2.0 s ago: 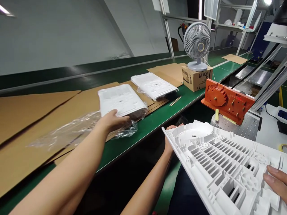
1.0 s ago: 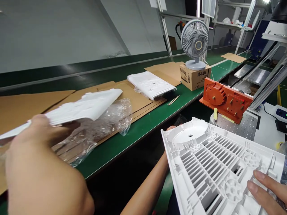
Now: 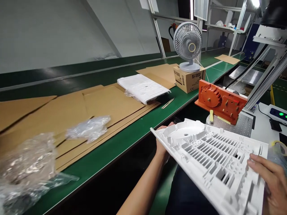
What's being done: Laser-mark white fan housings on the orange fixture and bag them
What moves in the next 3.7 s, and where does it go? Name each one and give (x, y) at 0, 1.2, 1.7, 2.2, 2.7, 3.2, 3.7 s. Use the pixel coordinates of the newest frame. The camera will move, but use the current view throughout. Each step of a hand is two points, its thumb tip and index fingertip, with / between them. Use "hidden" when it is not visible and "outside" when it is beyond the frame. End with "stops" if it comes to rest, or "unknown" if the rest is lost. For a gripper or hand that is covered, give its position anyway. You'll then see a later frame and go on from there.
white fan housing: (213, 160) (220, 104) (222, 102) (220, 101) (219, 101) (219, 100) (216, 98)
clear plastic bag: hidden (258, 143) (258, 143) (258, 143) (258, 143) (258, 143) outside
left hand: (172, 126)/(170, 127) (198, 94)/(191, 87) (200, 92)/(194, 83) (200, 92)/(194, 85) (202, 92)/(194, 78) (205, 91)/(199, 80) (185, 116)/(179, 109)
right hand: (253, 174)/(248, 164) (239, 115)/(242, 116) unknown

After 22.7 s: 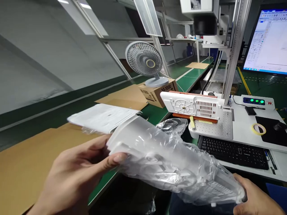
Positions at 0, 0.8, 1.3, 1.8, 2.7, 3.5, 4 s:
white fan housing: (173, 164) (212, 175) (231, 161) (205, 191) (211, 170) (207, 169) (207, 169)
clear plastic bag: (179, 167) (210, 169) (227, 168) (205, 181) (208, 168) (203, 167) (203, 167)
left hand: (127, 147)/(127, 143) (197, 176)/(194, 158) (204, 186)/(199, 148) (185, 193)/(200, 183) (206, 168)/(209, 151) (196, 145)/(195, 141) (168, 100)/(159, 98)

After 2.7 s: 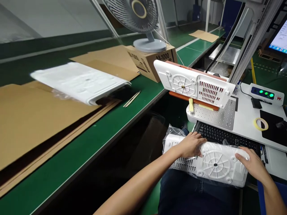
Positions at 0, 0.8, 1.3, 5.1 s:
white fan housing: (194, 85) (194, 85) (197, 84) outside
left hand: (202, 158)/(207, 141) (194, 134)/(194, 129) (167, 75)/(155, 69) (85, 145)/(83, 151)
right hand: (238, 153)/(239, 148) (228, 122)/(230, 120) (224, 100)/(231, 97) (249, 157)/(256, 155)

